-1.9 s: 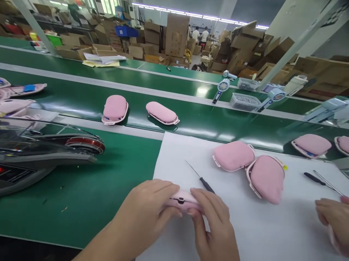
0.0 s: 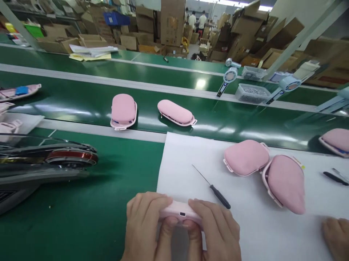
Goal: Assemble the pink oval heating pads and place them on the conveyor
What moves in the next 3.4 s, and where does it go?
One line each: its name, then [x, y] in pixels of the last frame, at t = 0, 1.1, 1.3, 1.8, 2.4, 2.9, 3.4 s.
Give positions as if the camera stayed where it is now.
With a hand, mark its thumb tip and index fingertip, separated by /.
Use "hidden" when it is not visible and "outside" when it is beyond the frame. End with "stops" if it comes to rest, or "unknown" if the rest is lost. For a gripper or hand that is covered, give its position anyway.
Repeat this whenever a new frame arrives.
pink oval heating pad: [180, 212] [180, 180] [181, 179] [179, 180] [176, 203] [179, 209] [184, 206]
left hand: [164, 214]/[172, 205] [165, 195]/[171, 181] [161, 186]/[172, 179] [166, 193]/[173, 179] [155, 216]/[161, 201] [167, 211]/[174, 204] [166, 209]/[171, 194]
right hand: [195, 216]/[190, 205] [191, 206]/[185, 197] [194, 193]/[187, 190] [192, 191]/[187, 194] [195, 224]/[184, 210] [193, 217]/[185, 203] [212, 208]/[206, 192]

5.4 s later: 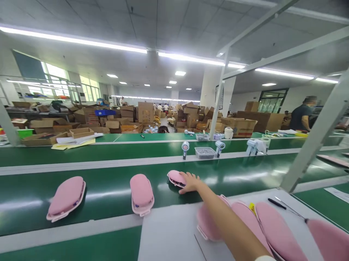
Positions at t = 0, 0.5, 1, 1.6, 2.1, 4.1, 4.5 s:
pink oval heating pad: [178, 179] [162, 194] outside outside outside outside outside
right hand: [180, 183]/[181, 176] [168, 214]/[169, 183] unknown

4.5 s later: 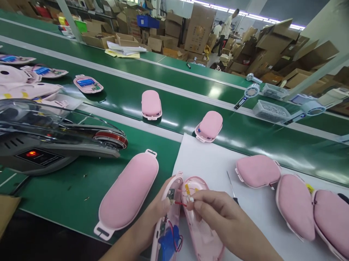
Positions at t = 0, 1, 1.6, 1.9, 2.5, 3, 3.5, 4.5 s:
pink oval heating pad: [180, 221] [177, 227] [174, 230] [176, 232] [181, 231] [183, 244] [173, 259] outside
left hand: [171, 198]/[184, 177] [177, 190]/[180, 174] [181, 213]/[178, 181] [183, 205]/[179, 182] [170, 200]/[169, 179] [163, 211]/[175, 188] [161, 226]/[170, 192] [166, 242]/[169, 194]
right hand: [191, 202]/[197, 219] [188, 222]/[183, 220] [185, 220]/[178, 224] [189, 217]/[181, 223] [211, 220]/[217, 196] [199, 231]/[195, 208] outside/[180, 218] outside/[177, 226]

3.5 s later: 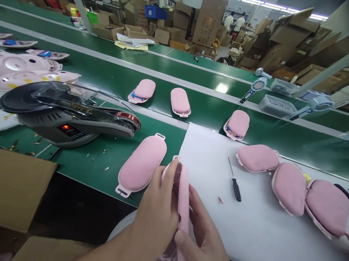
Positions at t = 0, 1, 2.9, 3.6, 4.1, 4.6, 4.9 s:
pink oval heating pad: [180, 207] [175, 214] hidden [201, 183] [210, 176] [213, 168] [217, 170]
left hand: [170, 185]/[178, 161] [175, 192]/[176, 165] unknown
right hand: [181, 228]/[185, 186] [189, 221]/[183, 191] unknown

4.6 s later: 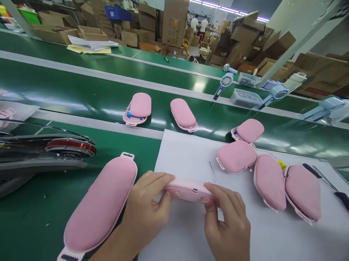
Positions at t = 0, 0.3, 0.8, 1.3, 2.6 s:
left hand: [170, 185]/[176, 182] [180, 193]/[186, 182] [179, 198]/[187, 186] [173, 196]/[184, 197] [182, 191]/[188, 187]
right hand: [210, 195]/[204, 186] [201, 199]/[201, 187] [204, 203]/[202, 188] [206, 204]/[195, 192] [205, 196]/[199, 184]

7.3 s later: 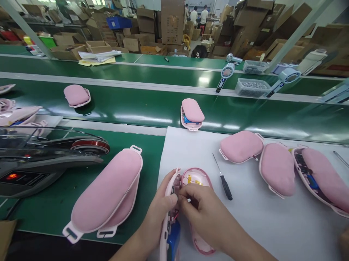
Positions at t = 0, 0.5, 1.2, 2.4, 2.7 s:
pink oval heating pad: [179, 214] [183, 213] [179, 219] stops
left hand: [176, 191]/[178, 171] [177, 187]/[183, 169] [179, 189]/[184, 170] [178, 189]/[185, 173] [179, 190]/[185, 174]
right hand: [183, 202]/[185, 213] [189, 201]/[180, 208] [185, 202]/[192, 218] [186, 202]/[191, 220] [184, 205]/[185, 218]

